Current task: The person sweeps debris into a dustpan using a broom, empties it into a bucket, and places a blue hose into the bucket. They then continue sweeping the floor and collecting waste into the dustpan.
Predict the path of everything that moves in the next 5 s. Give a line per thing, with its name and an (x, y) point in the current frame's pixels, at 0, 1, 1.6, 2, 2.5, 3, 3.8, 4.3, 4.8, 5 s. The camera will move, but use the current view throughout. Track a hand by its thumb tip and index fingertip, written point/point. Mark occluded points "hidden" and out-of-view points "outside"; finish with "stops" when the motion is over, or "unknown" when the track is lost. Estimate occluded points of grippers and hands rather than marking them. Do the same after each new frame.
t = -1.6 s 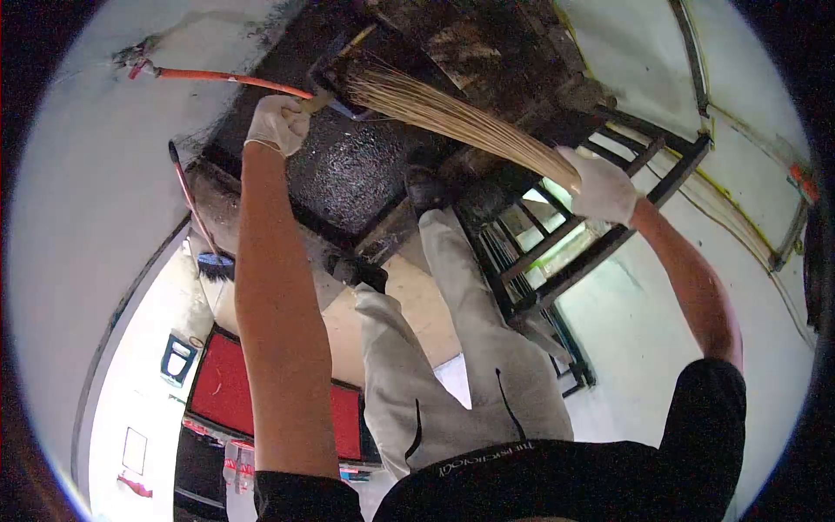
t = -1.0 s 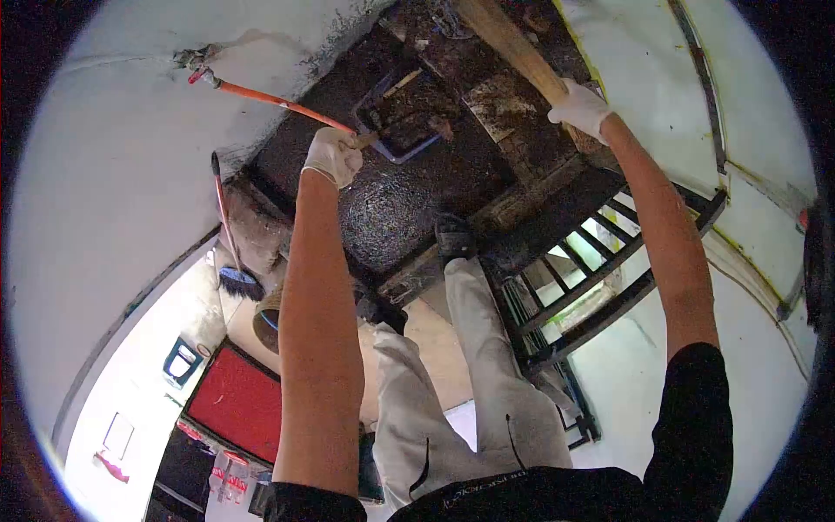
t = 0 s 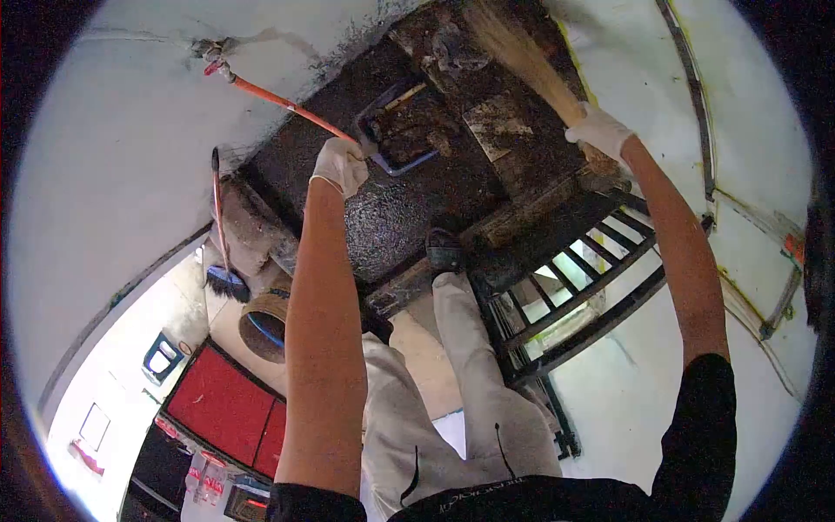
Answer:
straw stick broom: (541, 76) (530, 94) (495, 197) (524, 110) (499, 170) (573, 121) (577, 70) (510, 168) (563, 93) (565, 74)
blue dustpan with wooden handle: (402, 128) (394, 133) (384, 128) (398, 129) (403, 127) (408, 124) (400, 126) stops
right hand: (573, 129)/(576, 111) (606, 181)/(602, 137) (587, 271)/(582, 222) (556, 197)/(570, 165) (557, 285)/(567, 240) (579, 180)/(580, 172) (591, 135)/(602, 116) (566, 258)/(573, 221) (591, 179)/(599, 152) (579, 128)/(589, 106)

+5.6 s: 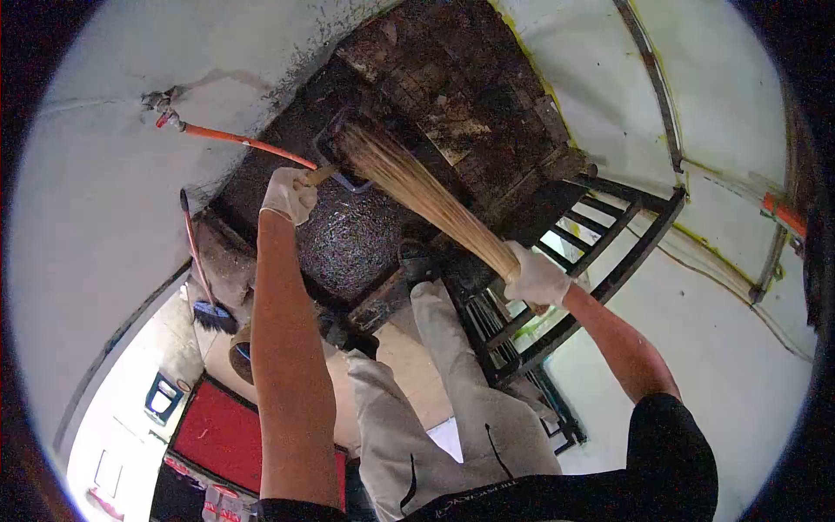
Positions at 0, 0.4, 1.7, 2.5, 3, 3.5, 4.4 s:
straw stick broom: (437, 206) (537, 175) (412, 215) (543, 217) (463, 237) (492, 204) (478, 262)
blue dustpan with wooden handle: (342, 151) (354, 152) (338, 155) (369, 146) (386, 156) (377, 166) (347, 182)
left hand: (304, 175)/(298, 175) (303, 179)/(301, 176) (303, 175)/(297, 178) (312, 174)/(307, 168) (331, 205)/(332, 197) (330, 226)/(326, 228) (333, 315)/(330, 315)
right hand: (510, 290)/(511, 243) (541, 249)/(550, 229) (468, 289)/(476, 249) (521, 282)/(533, 272) (454, 325)/(469, 304) (490, 300)/(505, 269) (495, 370)/(505, 339)

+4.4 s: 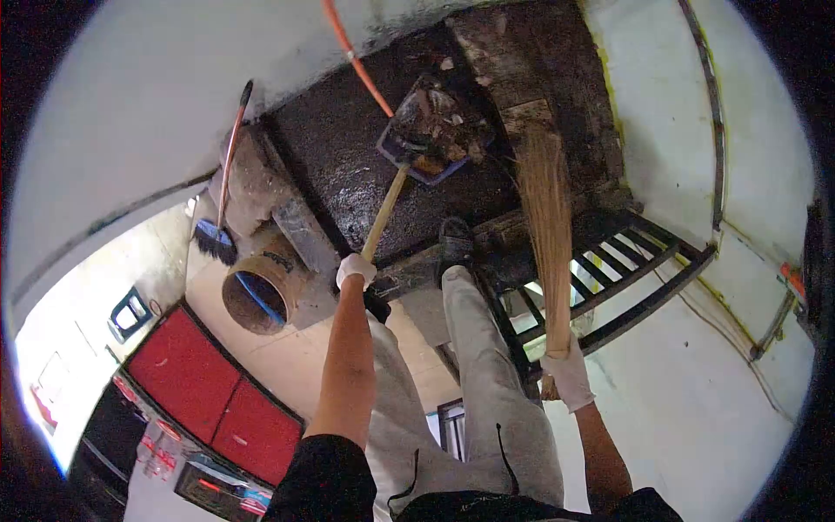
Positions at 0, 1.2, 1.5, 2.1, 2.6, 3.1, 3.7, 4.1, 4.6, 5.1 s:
straw stick broom: (551, 248) (524, 391) (507, 436) (460, 473) (433, 469) (435, 458) (403, 481) (383, 480) (392, 481) (395, 482)
blue dustpan with wooden handle: (428, 137) (354, 273) (316, 434) (243, 471) (246, 415) (251, 405) (227, 399) (224, 423) (221, 432) (240, 434)
left hand: (366, 267)/(360, 266) (287, 388)/(280, 385) (261, 470)/(255, 471) (229, 514)/(224, 515) (219, 450)/(211, 453) (184, 425)/(184, 417) (182, 396)/(174, 395) (188, 421)/(181, 422) (185, 426)/(180, 424) (211, 425)/(206, 417)
right hand: (541, 359)/(554, 331) (470, 454)/(495, 435) (452, 478)/(476, 459) (432, 500)/(448, 484) (409, 502)/(423, 486) (410, 494)/(423, 480) (379, 512)/(394, 499) (361, 510)/(376, 498) (369, 507)/(386, 495) (369, 507)/(382, 496)

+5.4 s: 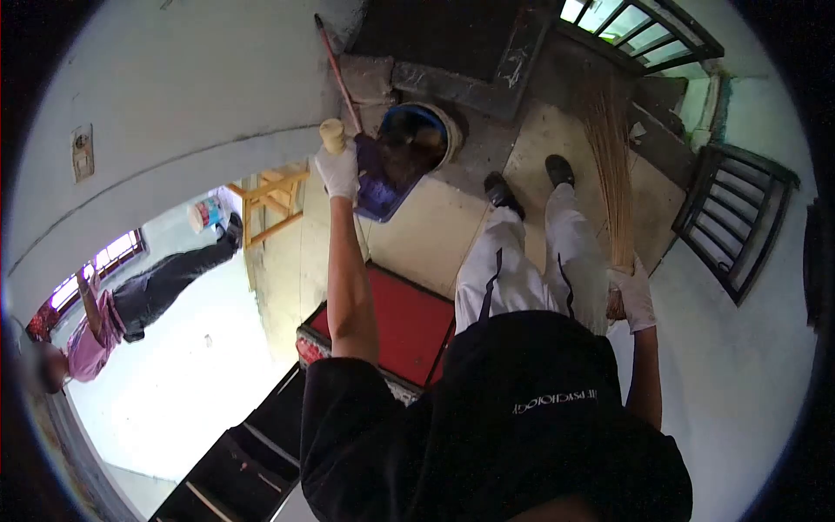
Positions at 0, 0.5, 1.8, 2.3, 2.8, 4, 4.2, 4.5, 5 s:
straw stick broom: (618, 202) (597, 179) (627, 169) (611, 127) (576, 143) (561, 245) (550, 234) (556, 250) (618, 233)
blue dustpan with wooden handle: (386, 175) (366, 188) (373, 183) (373, 257) (387, 312) (363, 332) (367, 333) (367, 331) (365, 308)
left hand: (349, 141)/(346, 142) (355, 130)/(350, 124) (311, 161)/(311, 166) (300, 305)/(306, 308) (349, 353)/(355, 361) (352, 345)/(354, 347) (355, 343)/(354, 346) (348, 349)/(348, 353) (325, 359)/(327, 364)
right hand: (611, 271)/(620, 254) (605, 269)/(612, 257) (640, 243)/(645, 226) (638, 179)/(639, 189) (595, 192)/(607, 204) (585, 271)/(586, 266) (584, 269)/(587, 267) (582, 297)/(586, 288) (624, 271)/(623, 271)

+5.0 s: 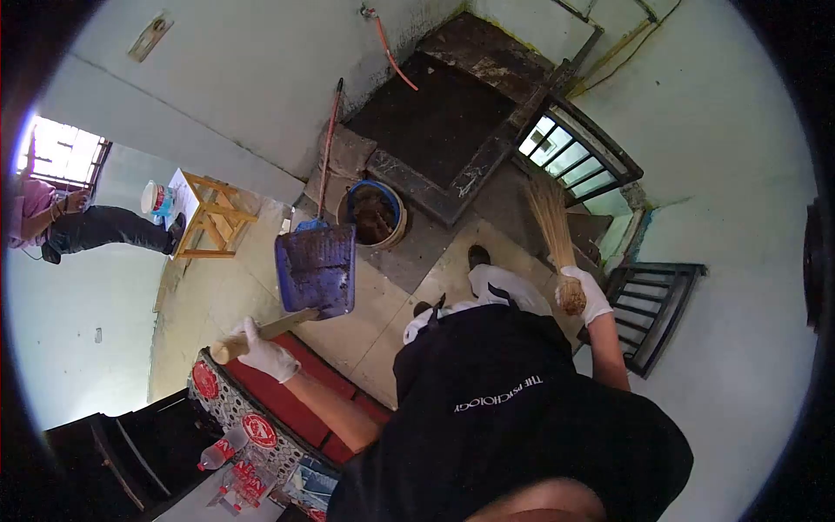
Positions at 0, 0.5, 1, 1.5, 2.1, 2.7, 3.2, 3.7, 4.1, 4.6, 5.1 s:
straw stick broom: (557, 239) (548, 159) (522, 81) (522, 32) (496, 12) (500, 21) (481, 38) (469, 29) (497, 49) (477, 32) (502, 34)
blue dustpan with wooden handle: (316, 271) (363, 141) (400, 63) (431, 38) (457, 52) (452, 49) (449, 40) stops
left hand: (247, 319)/(246, 327) (260, 202)/(258, 213) (342, 88)/(337, 90) (400, 47)/(396, 47) (443, 60)/(437, 57) (444, 64)/(437, 59) (440, 51)/(436, 49) (436, 52)/(436, 53) (436, 52)/(436, 54) (437, 38)/(435, 40) (430, 42)/(430, 43)
right hand: (565, 269)/(562, 276) (570, 195)/(568, 200) (538, 102)/(541, 109) (536, 44)/(540, 52) (511, 26)/(516, 24) (530, 34)/(529, 30) (515, 49)/(511, 42) (503, 36)/(497, 30) (537, 54)/(530, 48) (509, 41)/(507, 37) (537, 46)/(536, 39)

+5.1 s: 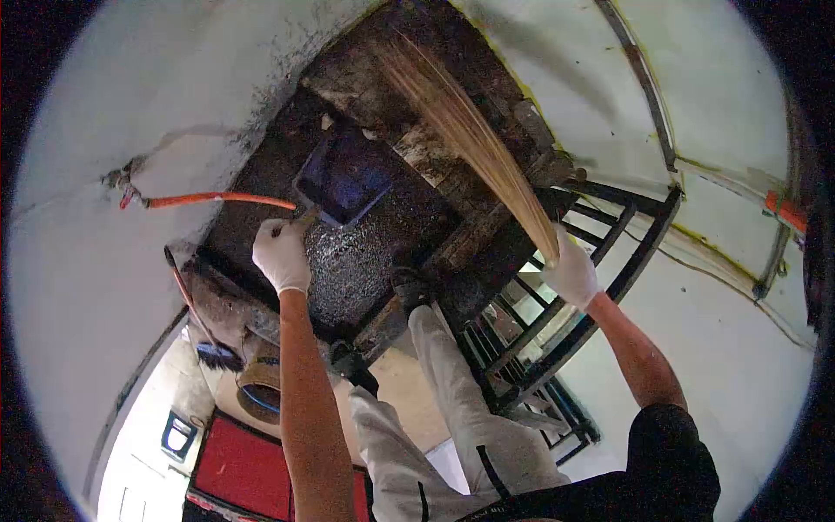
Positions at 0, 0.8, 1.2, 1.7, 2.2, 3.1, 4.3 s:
straw stick broom: (485, 157) (507, 141) (475, 79) (508, 135) (472, 137) (454, 203) (445, 253)
blue dustpan with wooden handle: (343, 180) (355, 170) (360, 172) (359, 170) (356, 171) (359, 177) (349, 185)
right hand: (546, 268)/(557, 223) (547, 258)/(557, 221) (504, 143)/(515, 120) (556, 248)/(568, 209) (504, 222)/(516, 192) (476, 304)/(491, 277) (435, 355)/(449, 331)

